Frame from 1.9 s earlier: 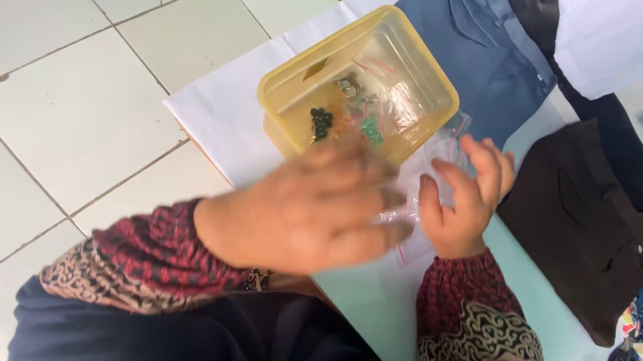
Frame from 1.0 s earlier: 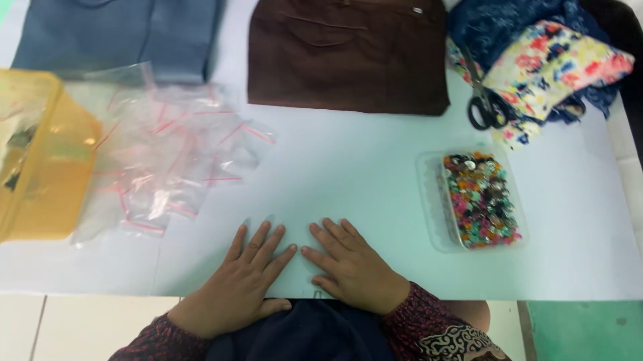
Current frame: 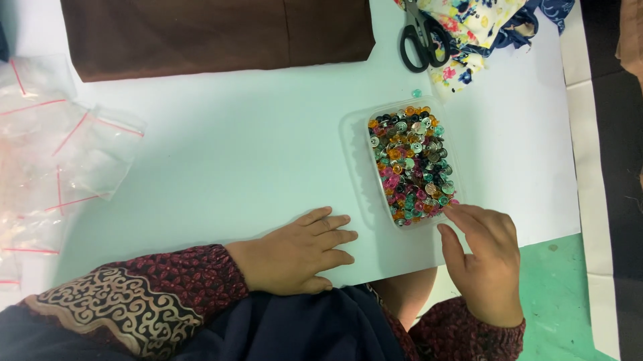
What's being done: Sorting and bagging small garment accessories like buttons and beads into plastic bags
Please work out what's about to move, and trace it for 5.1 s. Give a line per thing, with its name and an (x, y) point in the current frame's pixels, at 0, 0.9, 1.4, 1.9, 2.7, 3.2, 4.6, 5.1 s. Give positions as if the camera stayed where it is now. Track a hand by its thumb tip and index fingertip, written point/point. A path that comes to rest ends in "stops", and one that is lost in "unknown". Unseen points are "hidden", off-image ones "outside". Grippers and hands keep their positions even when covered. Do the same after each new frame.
pink button: hidden hidden hidden hidden hidden hidden (314, 200) (259, 217)
pink button: hidden hidden (355, 219) hidden hidden hidden hidden (294, 212)
left hand: (329, 288)/(349, 260) (415, 200)/(414, 184) (353, 221)/(355, 214) (277, 213)/(273, 207) (388, 181)/(385, 167) (383, 168)/(375, 173) (309, 201)/(314, 194) (255, 220)/(256, 213)
right hand: (442, 224)/(444, 213) (427, 188)/(420, 187) (357, 222)/(351, 223) (284, 219)/(286, 218) (398, 181)/(401, 172) (407, 181)/(409, 171) (399, 212)/(397, 207) (288, 238)/(287, 234)

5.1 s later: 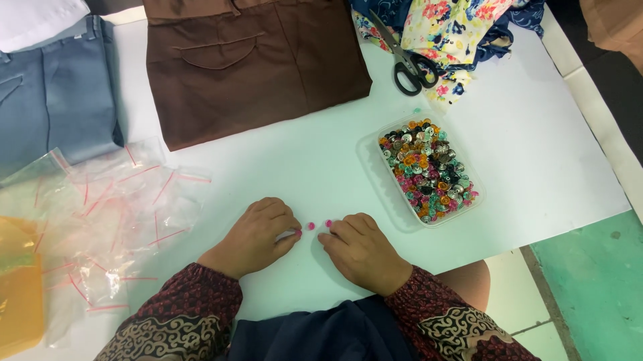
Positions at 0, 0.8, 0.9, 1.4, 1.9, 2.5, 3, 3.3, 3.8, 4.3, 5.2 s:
pink button: hidden hidden hidden hidden hidden hidden hidden (427, 187) (432, 184) (436, 184) (380, 217)
left hand: (296, 235)/(296, 229) (296, 232)/(297, 217) (296, 231)/(297, 218) (295, 233)/(299, 218) (292, 232)/(294, 220) (292, 232)/(294, 220) (292, 232)/(294, 221) (313, 222)/(314, 217) (408, 190)/(397, 193) (410, 180)/(401, 192) (290, 220)/(291, 220)
right hand: (324, 241)/(323, 239) (453, 215)/(438, 218) (448, 210)/(434, 212) (463, 189)/(437, 181) (424, 187)/(418, 181) (427, 196)/(422, 187) (428, 192)/(425, 187) (434, 189)/(431, 184) (438, 186)/(437, 182) (438, 185)/(437, 181) (382, 215)/(381, 216)

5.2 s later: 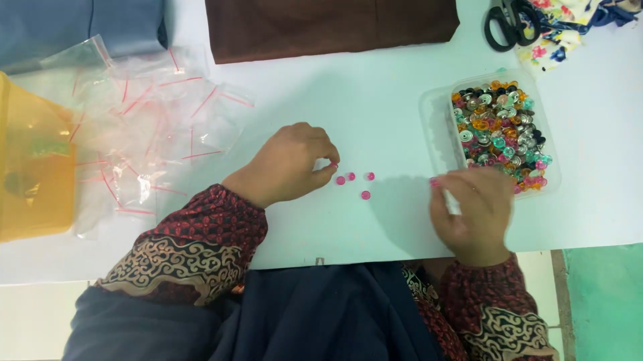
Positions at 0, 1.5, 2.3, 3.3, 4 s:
pink button: (335, 164) hidden hidden (340, 177) (340, 177)
pink button: (434, 183) hidden hidden (362, 194) (362, 194)
left hand: (332, 166)/(332, 166) (497, 145)/(487, 143) (516, 141)/(506, 136) (339, 167)/(340, 164) (327, 160)/(343, 163)
right hand: (437, 180)/(437, 180) (499, 163)/(510, 160) (517, 158)/(523, 160) (378, 177)/(375, 166) (394, 173)/(377, 160)

